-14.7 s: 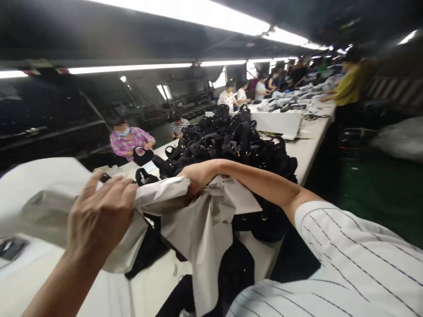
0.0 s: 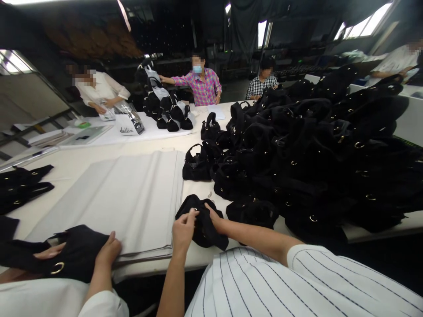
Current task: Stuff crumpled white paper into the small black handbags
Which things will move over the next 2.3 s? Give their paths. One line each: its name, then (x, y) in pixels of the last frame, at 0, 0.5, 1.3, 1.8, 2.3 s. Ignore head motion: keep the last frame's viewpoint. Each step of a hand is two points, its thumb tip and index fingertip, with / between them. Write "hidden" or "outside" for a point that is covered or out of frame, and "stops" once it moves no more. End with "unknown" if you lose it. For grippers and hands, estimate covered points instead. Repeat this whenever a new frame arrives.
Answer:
small black handbag: (202, 222) (200, 247) (210, 240) (205, 237) (206, 229)
crumpled white paper sheet: hidden (202, 228) (208, 241) (208, 229) (204, 221)
left hand: (193, 211)/(192, 211) (132, 219)/(125, 207) (195, 230)/(197, 226) (199, 224)/(195, 217) (191, 217)/(190, 219)
right hand: (194, 210)/(194, 221) (207, 231)/(203, 225) (212, 234)/(212, 235) (205, 214)/(202, 211) (224, 201)/(218, 201)

